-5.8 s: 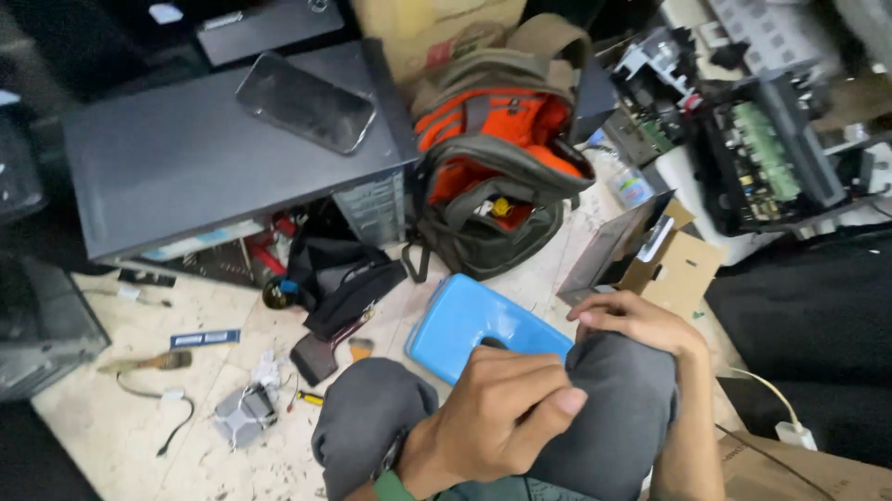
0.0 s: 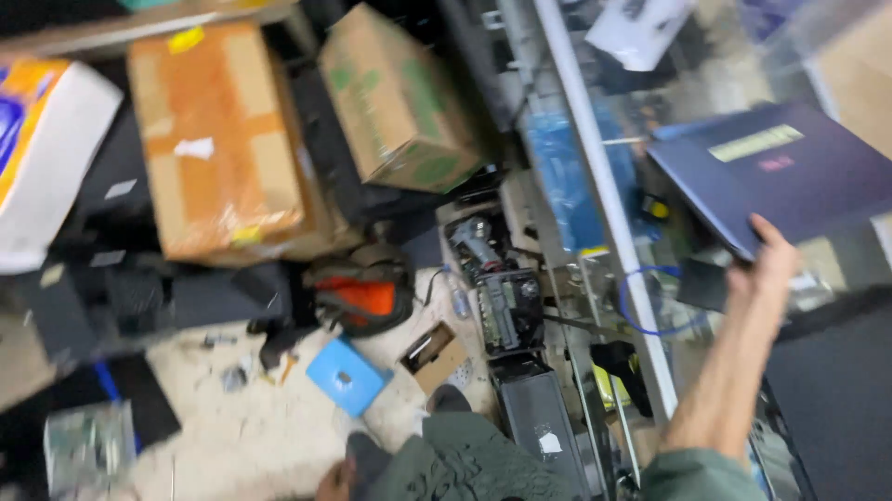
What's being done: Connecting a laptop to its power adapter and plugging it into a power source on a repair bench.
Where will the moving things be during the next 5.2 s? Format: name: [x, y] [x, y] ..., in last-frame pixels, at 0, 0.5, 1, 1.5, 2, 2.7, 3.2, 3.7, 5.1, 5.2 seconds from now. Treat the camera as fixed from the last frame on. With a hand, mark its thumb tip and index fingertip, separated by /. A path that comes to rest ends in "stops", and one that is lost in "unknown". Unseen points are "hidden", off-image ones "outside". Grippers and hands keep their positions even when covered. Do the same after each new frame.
gray ASUS laptop: [774, 170] [461, 288] outside outside outside outside outside outside outside outside
left hand: [351, 457]/[357, 459] [271, 395]/[320, 362] outside outside outside outside outside outside outside outside
right hand: [751, 214]/[766, 210] [524, 377]/[541, 339] outside outside outside outside outside outside outside outside

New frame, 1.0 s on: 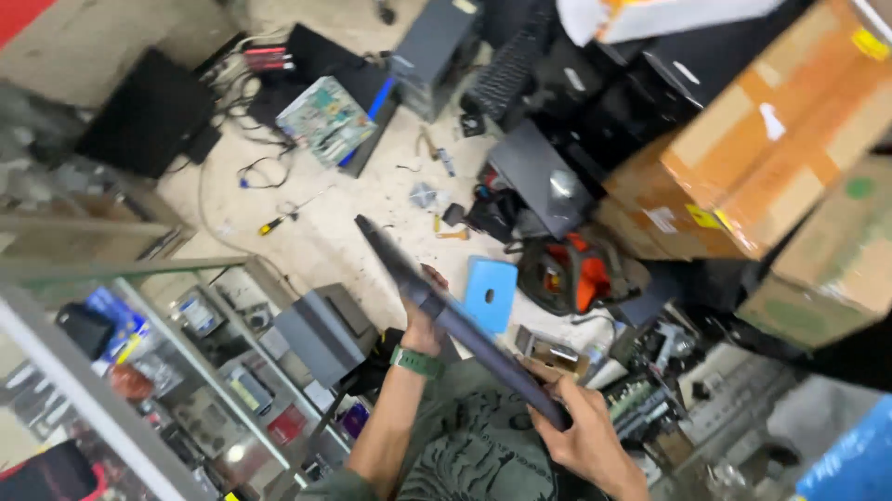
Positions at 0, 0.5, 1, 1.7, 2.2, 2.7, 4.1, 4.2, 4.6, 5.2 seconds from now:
gray ASUS laptop: [467, 327] [230, 380] [247, 388] [215, 372] [282, 461] [155, 469] [35, 488] stops
black and red Transcend drive pouch: [49, 476] [49, 476] [49, 476] [49, 476] [39, 478] outside outside stops
left hand: [397, 262]/[428, 245] [123, 307]/[137, 313] [94, 383]/[110, 396] [316, 401]/[331, 390] [344, 449]/[353, 454] [196, 416]/[219, 425] [13, 392]/outside [15, 394]/[3, 356] [26, 389]/[19, 357] outside/[40, 443]
right hand: [530, 411]/[529, 383] [358, 369]/[358, 268] [289, 276]/[301, 277] [83, 343]/[114, 333] [85, 496]/[19, 500] outside outside outside outside outside

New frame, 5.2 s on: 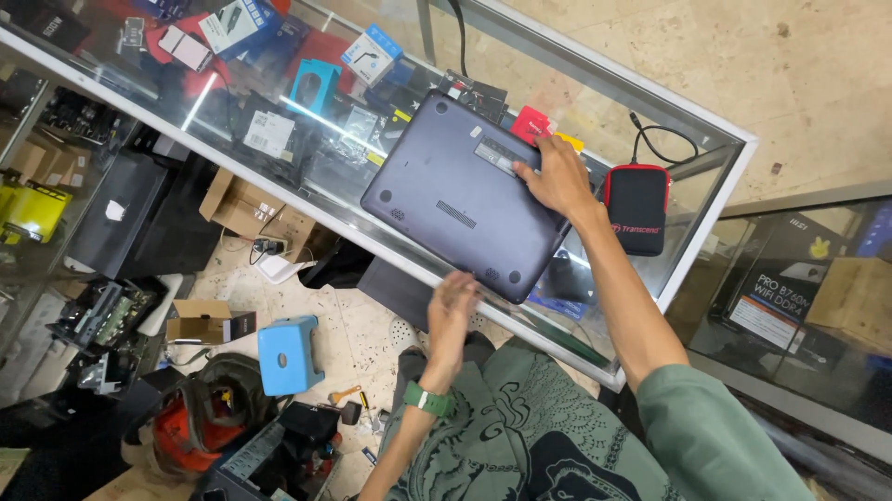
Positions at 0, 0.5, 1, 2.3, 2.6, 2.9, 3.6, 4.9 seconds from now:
gray ASUS laptop: [471, 198] [479, 191] [439, 209] [448, 214] [449, 210] [427, 200] [415, 270] [417, 268]
left hand: [471, 284]/[459, 270] [432, 256]/[435, 262] [380, 253]/[406, 242] [455, 210]/[474, 212] [459, 213]/[482, 212] [442, 243]/[441, 238] [413, 338]/[395, 352] [397, 345]/[425, 314]
right hand: [516, 168]/[536, 143] [492, 166]/[518, 140] [444, 220]/[454, 173] [482, 278]/[487, 264] [493, 253]/[511, 202] [498, 248]/[508, 214] [446, 361]/[448, 316] [421, 360]/[406, 294]

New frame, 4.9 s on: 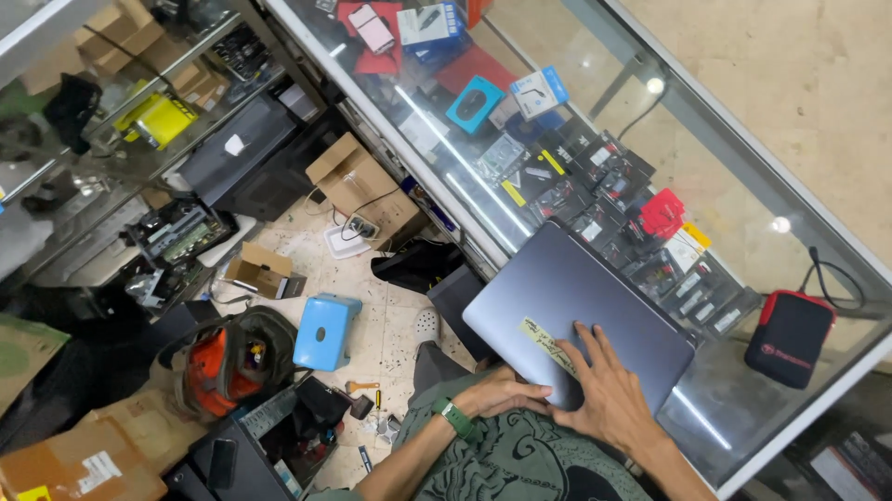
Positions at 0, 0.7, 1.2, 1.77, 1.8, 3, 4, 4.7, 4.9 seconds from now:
gray ASUS laptop: [578, 323] [578, 307] [579, 307] [635, 275] [634, 274] [618, 274] [616, 281] [629, 282] [623, 284]
left hand: [549, 394]/[562, 366] [530, 383]/[540, 361] [538, 374]/[548, 352] [539, 369]/[509, 370] [538, 368]/[511, 367] [490, 273]/[485, 270] [501, 297]/[495, 290] [515, 304]/[508, 289] [499, 315]/[493, 295]
right hand: [553, 412]/[560, 343] [547, 386]/[555, 328] [552, 387]/[543, 354] [796, 229]/[794, 217] [799, 221]/[799, 210] [688, 350]/[691, 348] [696, 353]/[695, 343] [720, 344]/[701, 332] [716, 348]/[705, 331]

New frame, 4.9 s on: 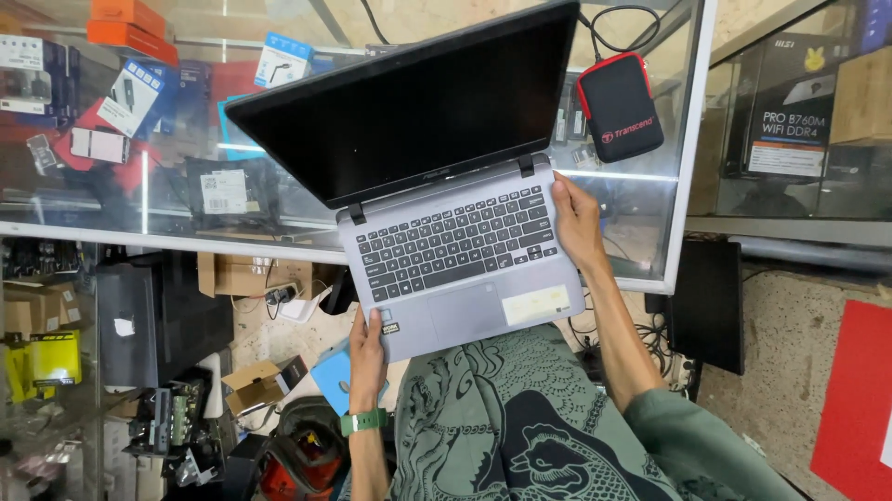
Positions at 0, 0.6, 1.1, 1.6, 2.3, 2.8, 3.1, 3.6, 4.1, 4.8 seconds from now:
gray ASUS laptop: [443, 192] [404, 243] [405, 246] [416, 199] [424, 142] [446, 138] [445, 135] [414, 146] [407, 175] [407, 175]
left hand: [373, 308]/[365, 289] [317, 318]/[315, 296] [318, 322]/[316, 295] [332, 268]/[335, 261] [322, 193]/[336, 199] [340, 172]/[335, 180] [346, 175]/[345, 193] [314, 243]/[325, 225] [246, 386]/[248, 370] outside
right hand: [551, 181]/[539, 170] [518, 221]/[534, 230] [513, 220]/[509, 210] [548, 192]/[514, 187] [537, 159]/[529, 173] [537, 158]/[538, 180] [536, 156]/[541, 174] [514, 202]/[532, 187] [181, 328]/[182, 318] [76, 221]/[62, 202]

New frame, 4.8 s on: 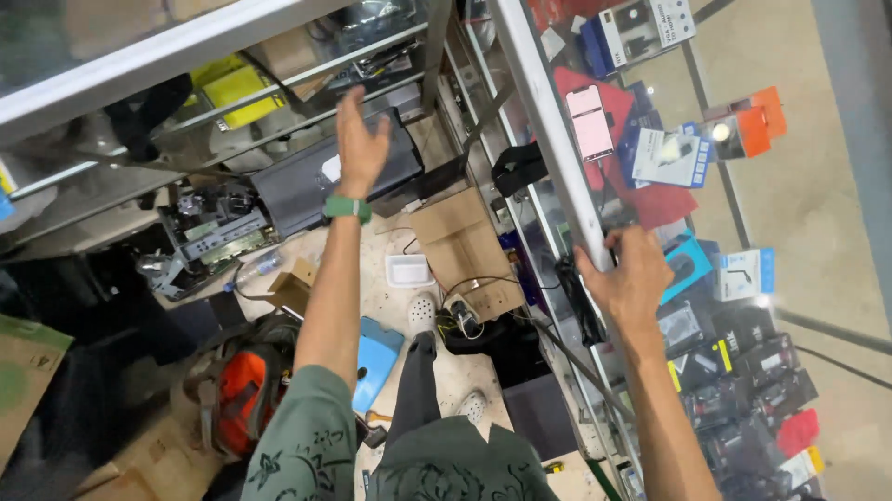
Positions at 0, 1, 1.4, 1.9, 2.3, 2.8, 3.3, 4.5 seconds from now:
black power adapter with cable: hidden [355, 40] [450, 284] [474, 413] outside outside outside outside
left hand: [387, 121]/[364, 92] [371, 50]/[355, 64] [432, 301]/[439, 302] [454, 424]/[477, 388] outside outside outside/[460, 497] outside
right hand: [578, 254]/[612, 251] [574, 245]/[604, 256] [575, 249]/[606, 255] [515, 467]/[502, 433] outside outside outside outside

